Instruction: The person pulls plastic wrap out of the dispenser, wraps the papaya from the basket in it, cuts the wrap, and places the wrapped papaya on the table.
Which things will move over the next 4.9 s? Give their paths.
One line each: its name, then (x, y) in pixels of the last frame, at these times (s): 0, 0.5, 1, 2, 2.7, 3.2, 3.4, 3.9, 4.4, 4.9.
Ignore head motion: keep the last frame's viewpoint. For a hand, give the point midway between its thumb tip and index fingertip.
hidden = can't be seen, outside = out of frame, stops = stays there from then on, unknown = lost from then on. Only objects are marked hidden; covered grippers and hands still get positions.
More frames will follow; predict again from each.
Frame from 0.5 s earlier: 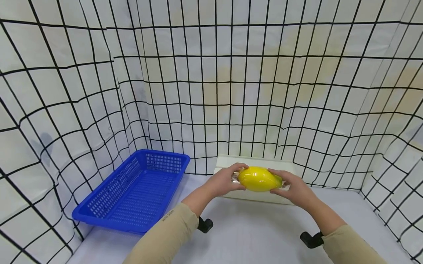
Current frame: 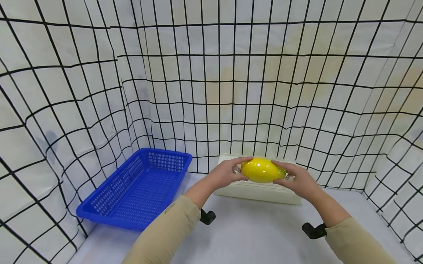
yellow papaya: (262, 170) (262, 162) (264, 159) (261, 203) (260, 208) stops
clear plastic wrap sheet: (262, 171) (260, 165) (262, 163) (259, 202) (262, 204) (261, 203) (263, 203) (257, 202) stops
left hand: (244, 168) (245, 159) (245, 155) (242, 197) (242, 203) (239, 202) (236, 200) (233, 194) (257, 180) (281, 185)
right hand: (264, 171) (266, 162) (267, 158) (263, 199) (258, 207) (258, 207) (260, 205) (271, 200) (287, 188) (286, 189)

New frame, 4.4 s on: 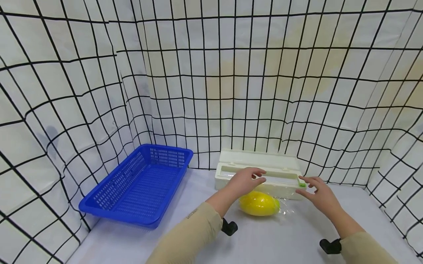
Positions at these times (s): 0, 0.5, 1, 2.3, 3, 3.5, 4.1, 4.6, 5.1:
green slide cutter tab: (302, 186) (302, 186) (303, 185) (295, 183) (263, 181) (236, 177) (220, 175) hidden hidden
left hand: (258, 176) (282, 180) (293, 185) (284, 185) (253, 181) (226, 177) (216, 175) (220, 179) (220, 179)

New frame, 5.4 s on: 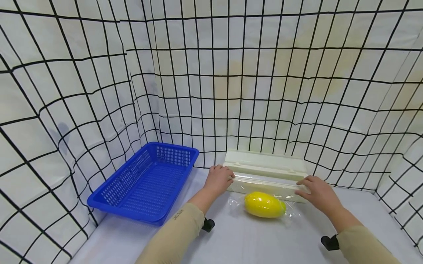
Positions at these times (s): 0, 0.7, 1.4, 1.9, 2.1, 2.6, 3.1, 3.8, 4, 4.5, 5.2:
yellow papaya: (264, 205) (264, 205) (265, 211) (265, 217) (265, 220) (265, 219) (265, 215) (265, 215) (265, 215) (266, 214) (262, 219)
clear plastic wrap sheet: (266, 200) (266, 203) (266, 206) (266, 216) (265, 219) (265, 218) (265, 214) (265, 214) (265, 214) (266, 214) (268, 228)
left hand: (226, 179) (226, 182) (227, 193) (222, 206) (221, 212) (221, 211) (217, 205) (232, 214) (239, 215) (244, 213) (248, 207)
right hand: (288, 188) (285, 193) (287, 202) (293, 221) (291, 228) (289, 228) (289, 219) (282, 205) (270, 199) (258, 204) (259, 212)

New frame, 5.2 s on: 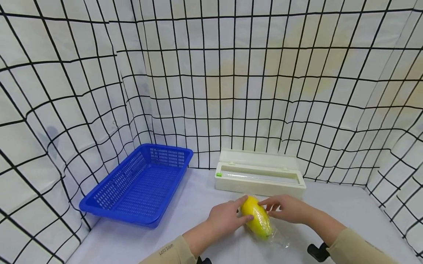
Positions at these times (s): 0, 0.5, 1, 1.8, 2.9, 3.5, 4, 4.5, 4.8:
clear plastic wrap sheet: (262, 226) (260, 229) (260, 229) (261, 230) (260, 229) (258, 224) (257, 221) stops
left hand: (242, 206) (245, 207) (242, 204) (245, 252) (247, 243) (244, 230) (245, 220) (241, 215) (243, 214)
right hand: (253, 210) (254, 215) (255, 216) (264, 245) (259, 238) (254, 231) (253, 224) (252, 217) (251, 212)

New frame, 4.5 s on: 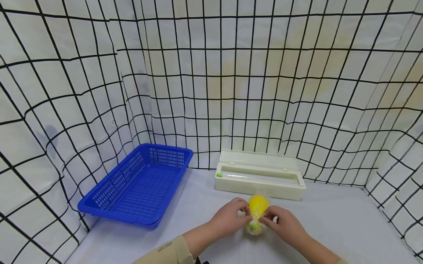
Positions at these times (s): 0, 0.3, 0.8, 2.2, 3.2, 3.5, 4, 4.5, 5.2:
left hand: (242, 216) (243, 215) (245, 212) (241, 215) (243, 213) (239, 213) (232, 200) (232, 200) (244, 206)
right hand: (253, 218) (252, 213) (254, 212) (255, 196) (254, 200) (255, 206) (260, 209) (257, 210) (256, 213)

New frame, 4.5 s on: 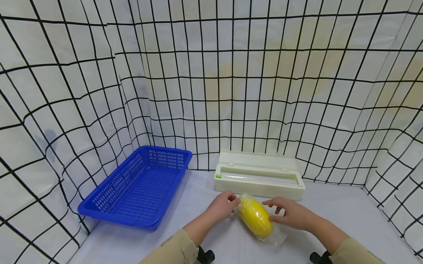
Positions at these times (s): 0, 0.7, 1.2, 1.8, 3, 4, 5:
left hand: (231, 201) (243, 207) (241, 214) (243, 236) (247, 223) (246, 219) (248, 212)
right hand: (256, 211) (255, 213) (259, 212) (257, 236) (257, 220) (254, 216) (254, 210)

